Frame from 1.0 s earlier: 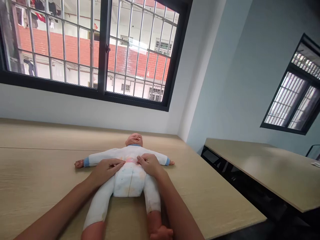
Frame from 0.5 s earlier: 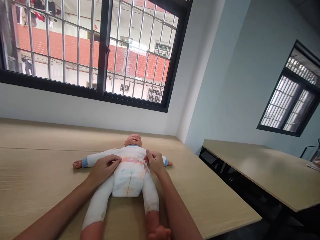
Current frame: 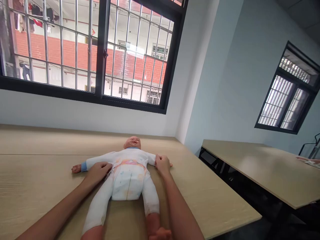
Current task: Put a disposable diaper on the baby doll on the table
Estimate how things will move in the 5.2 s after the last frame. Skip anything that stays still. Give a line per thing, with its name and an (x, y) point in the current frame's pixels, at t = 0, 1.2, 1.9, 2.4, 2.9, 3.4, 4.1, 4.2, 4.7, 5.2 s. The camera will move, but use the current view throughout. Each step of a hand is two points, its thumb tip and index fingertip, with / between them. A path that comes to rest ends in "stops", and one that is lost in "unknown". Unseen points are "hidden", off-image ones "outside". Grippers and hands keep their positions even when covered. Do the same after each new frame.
left hand: (113, 164)/(108, 171) (113, 162)/(106, 170) (117, 172)/(120, 169) (118, 166)/(118, 169) (121, 165)/(121, 164) (123, 169)/(122, 164) (124, 174)/(123, 168) (125, 175)/(123, 171) (126, 158)/(121, 166) (121, 162)/(117, 168)
right hand: (157, 155)/(155, 163) (153, 159)/(156, 165) (142, 173)/(146, 171) (141, 169)/(146, 170) (140, 169)/(147, 170) (142, 170)/(146, 171) (139, 169)/(145, 171) (140, 170)/(145, 171) (139, 161)/(139, 163) (134, 161)/(139, 163)

